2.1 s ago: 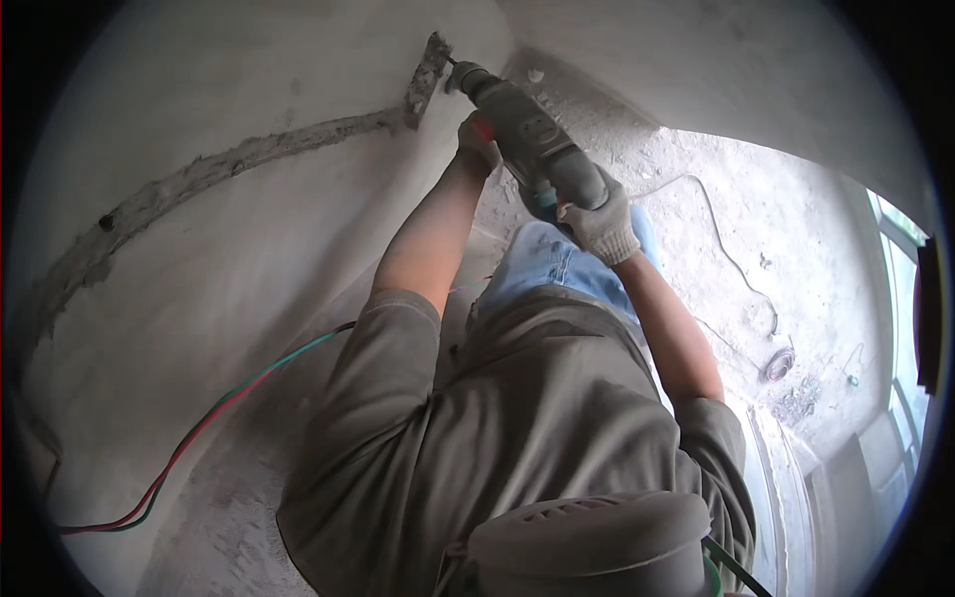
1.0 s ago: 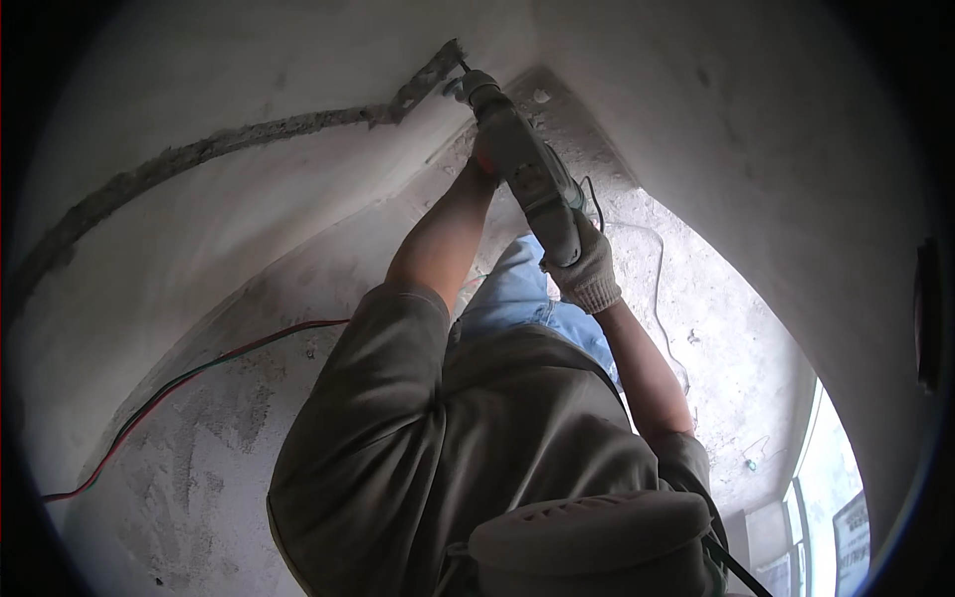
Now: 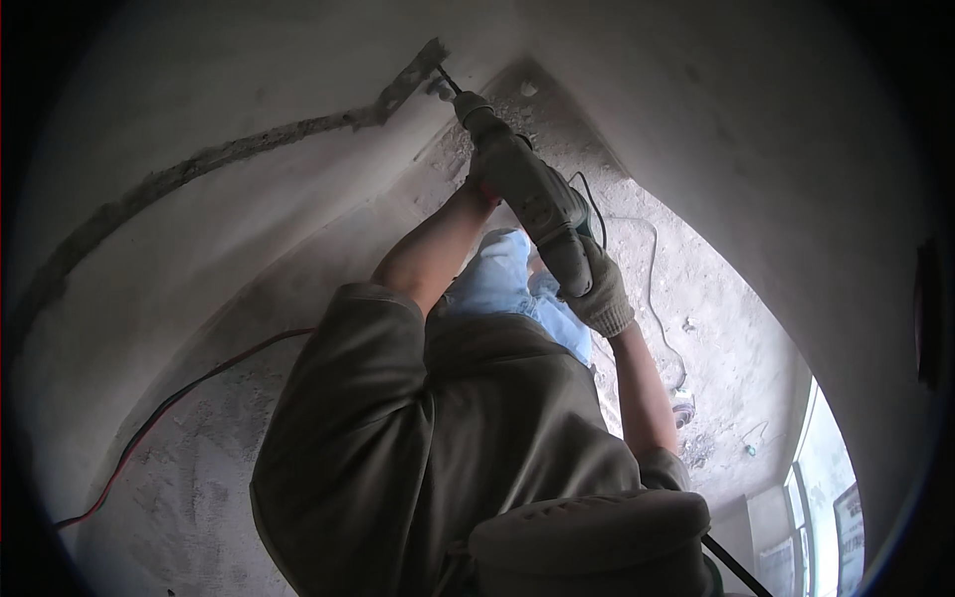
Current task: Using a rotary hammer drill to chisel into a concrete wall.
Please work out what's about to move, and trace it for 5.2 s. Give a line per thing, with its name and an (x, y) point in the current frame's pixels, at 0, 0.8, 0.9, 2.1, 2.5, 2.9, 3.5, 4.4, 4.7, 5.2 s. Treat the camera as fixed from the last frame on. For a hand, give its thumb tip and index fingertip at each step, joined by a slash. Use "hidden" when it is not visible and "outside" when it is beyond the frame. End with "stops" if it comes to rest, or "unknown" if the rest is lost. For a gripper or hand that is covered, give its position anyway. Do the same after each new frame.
grey rotary hammer drill: (530, 191) (525, 188) (511, 185) (542, 149) (542, 152) (522, 148) (471, 171) (423, 219) (406, 214) (398, 226)
left hand: (502, 128)/(512, 134) (494, 135)/(501, 142) (496, 132)/(503, 139) (515, 131)/(519, 116) (516, 120)/(520, 102) (498, 132)/(505, 114) (462, 135)/(457, 123) (442, 193)/(426, 192) (418, 192)/(407, 186) (414, 199)/(413, 196)
right hand: (558, 288)/(574, 238) (526, 293)/(549, 241) (531, 293)/(553, 236) (567, 239)/(576, 203) (582, 226)/(589, 188) (547, 223)/(553, 189) (476, 276)/(494, 227) (446, 327)/(454, 274) (395, 313)/(400, 271) (393, 318)/(391, 284)

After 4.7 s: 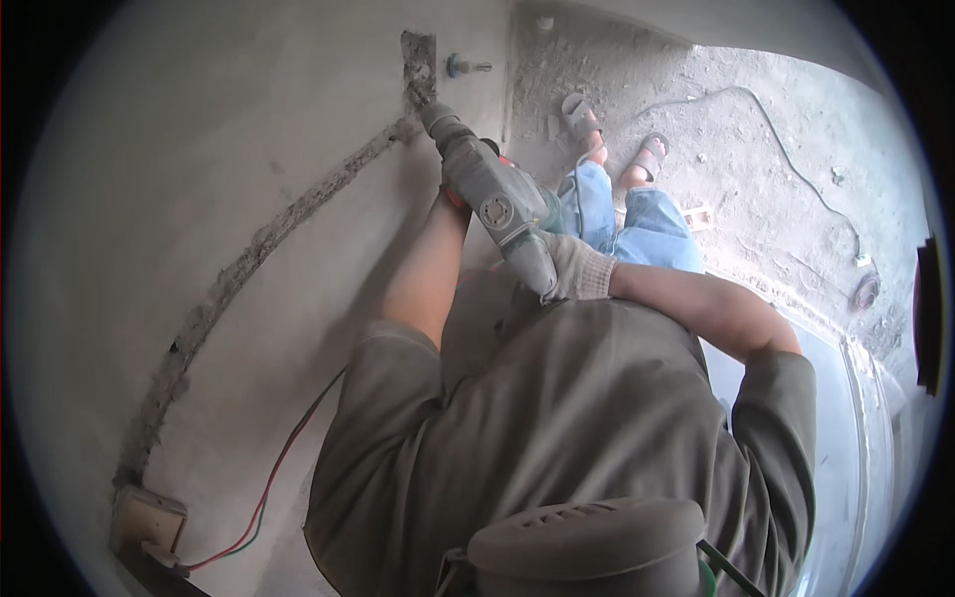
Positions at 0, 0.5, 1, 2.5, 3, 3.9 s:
grey rotary hammer drill: (494, 199) (495, 213) (488, 215) (492, 212) (482, 209) (501, 217)
left hand: (498, 173)/(485, 173) (500, 181)/(498, 179) (502, 179)/(491, 181) (510, 184)/(497, 187) (478, 166)/(488, 168) (485, 169)/(491, 173)
right hand: (524, 297)/(513, 254) (528, 301)/(512, 270) (526, 305)/(507, 281) (530, 308)/(512, 285) (523, 301)/(499, 279) (531, 311)/(518, 279)

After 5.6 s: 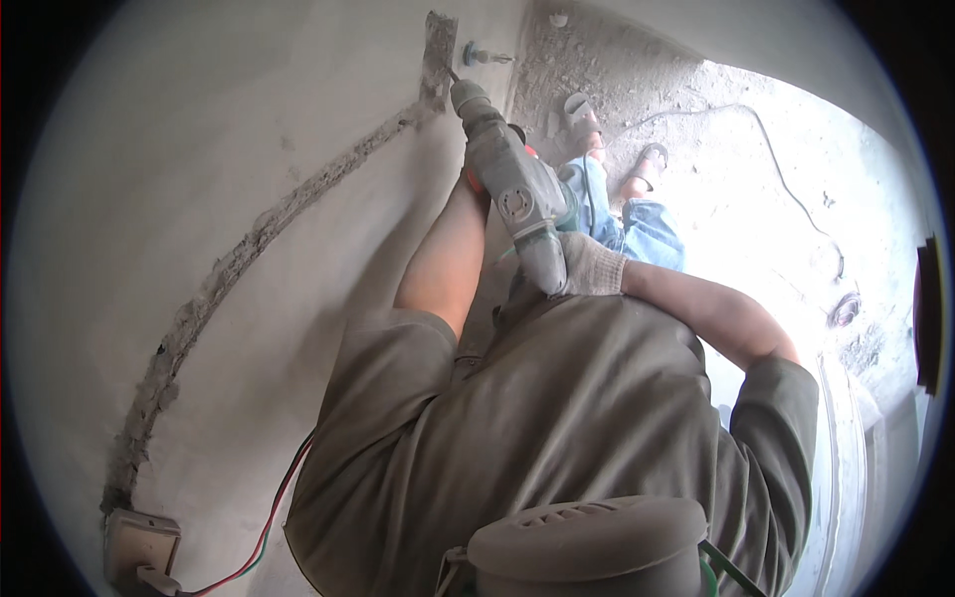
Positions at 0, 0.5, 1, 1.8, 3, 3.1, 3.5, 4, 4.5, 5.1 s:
grey rotary hammer drill: (513, 190) (511, 166) (578, 93) (572, 103) (798, 270) (800, 283) (776, 313) (761, 291) (768, 282) (794, 296)
left hand: (511, 149)/(506, 157) (512, 166)/(507, 159) (546, 109)/(537, 97) (573, 256)/(579, 256) (586, 274)/(588, 278) (580, 270)/(581, 275) (600, 251)/(595, 252) (662, 191)/(647, 188) (650, 217)/(639, 212) (593, 212)/(594, 214)
right hand: (539, 290)/(521, 263) (537, 267)/(527, 227) (641, 138)/(636, 119) (599, 89)/(596, 81) (780, 273)/(788, 255) (791, 291)/(797, 279) (765, 323)/(769, 322) (752, 306)/(754, 301) (761, 301)/(761, 298) (771, 297)/(778, 290)

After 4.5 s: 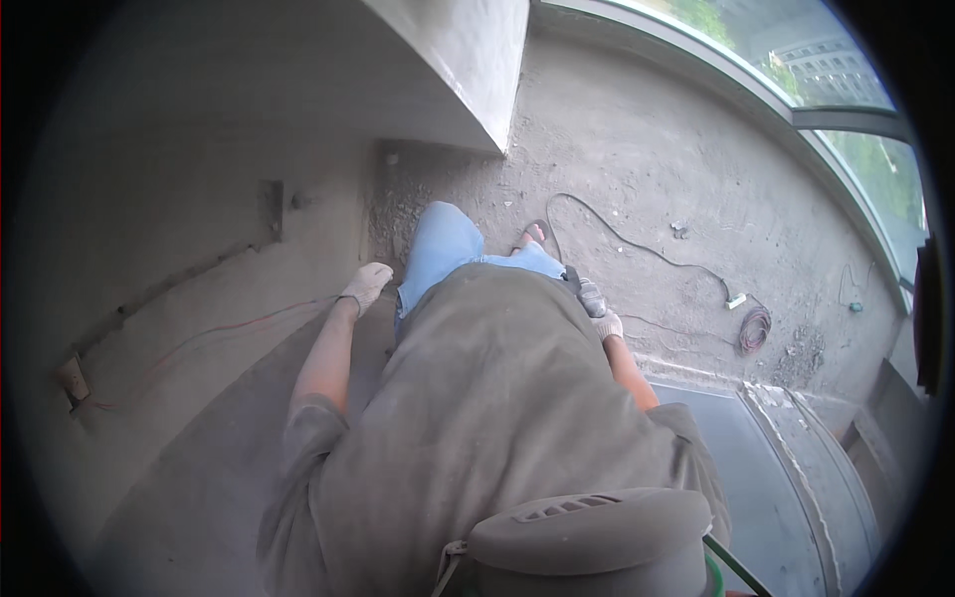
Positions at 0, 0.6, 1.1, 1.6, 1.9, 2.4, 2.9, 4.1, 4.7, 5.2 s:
grey rotary hammer drill: (591, 298) (611, 292) (583, 305) (576, 269) (571, 249) (479, 224) (427, 272) (344, 156) (346, 153) (343, 166)
left hand: (392, 277)/(394, 279) (381, 294)/(387, 296) (373, 307)/(380, 307) (379, 301)/(385, 300) (391, 316)/(396, 317) (453, 273)/(459, 270) (414, 261)/(415, 244) (317, 166)/(303, 161) (307, 162)/(307, 150) (302, 172)/(298, 159)
right hand: (587, 318)/(595, 317) (583, 306)/(597, 298) (555, 304)/(560, 294) (573, 293)/(578, 286) (580, 272)/(586, 267) (519, 248)/(513, 227) (455, 302)/(454, 267) (402, 186)/(390, 171) (404, 182)/(387, 162) (390, 190)/(380, 170)

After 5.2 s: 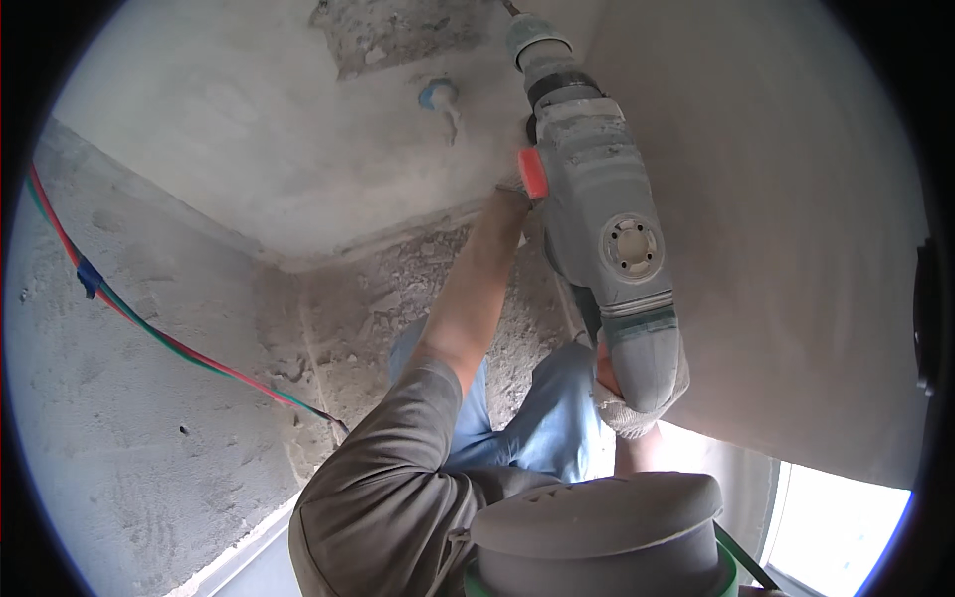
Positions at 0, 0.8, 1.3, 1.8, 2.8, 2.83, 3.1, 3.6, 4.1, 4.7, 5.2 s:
grey rotary hammer drill: (606, 212) (604, 192) (604, 193) (633, 187) (608, 207) (595, 211) (568, 198) (599, 212) (545, 194) (576, 207) (554, 209)
left hand: (540, 122)/(561, 112) (552, 106)/(572, 106) (562, 102)/(582, 99) (565, 107)/(585, 101) (536, 128)/(556, 107) (533, 138)/(558, 114) (524, 121)/(567, 107) (543, 96)/(594, 73) (497, 109)/(527, 86) (527, 129)/(563, 112) (513, 123)/(546, 112)
right hand: (620, 347)/(648, 308) (640, 337)/(666, 289) (626, 347)/(674, 269) (661, 335)/(690, 283) (616, 366)/(643, 321) (615, 367)/(642, 319) (550, 353)/(590, 295) (598, 367)/(659, 293) (569, 341)/(602, 270) (568, 378)/(613, 317) (548, 370)/(578, 307)

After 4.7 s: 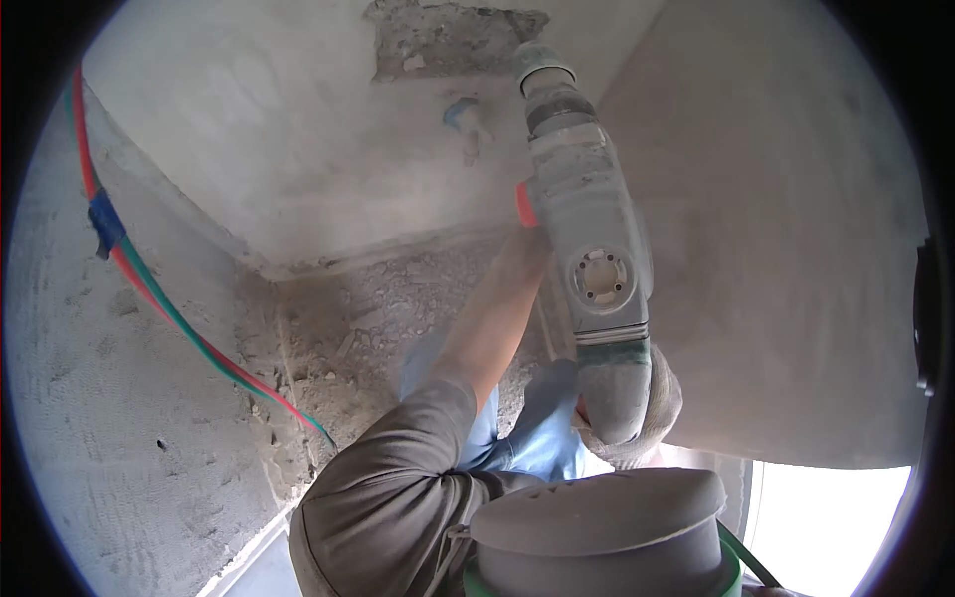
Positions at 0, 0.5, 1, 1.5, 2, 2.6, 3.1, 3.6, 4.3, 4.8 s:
grey rotary hammer drill: (591, 239) (582, 241) (581, 234) (638, 209) (605, 253) (572, 229) (581, 259) (572, 239) (556, 241) (586, 261)
left hand: (548, 161)/(581, 149) (552, 156)/(583, 151) (533, 162)/(588, 155) (567, 132)/(586, 130) (563, 170)/(581, 158) (534, 159)/(567, 147) (546, 178)/(575, 173) (512, 153)/(556, 148) (515, 149)/(565, 149) (542, 240)/(567, 257)
right hand: (577, 395)/(619, 340) (560, 388)/(596, 331) (544, 373)/(581, 325) (666, 343)/(674, 310) (610, 395)/(641, 349) (576, 390)/(612, 330) (567, 413)/(606, 355) (576, 384)/(594, 330) (541, 395)/(578, 334) (582, 417)/(617, 359)

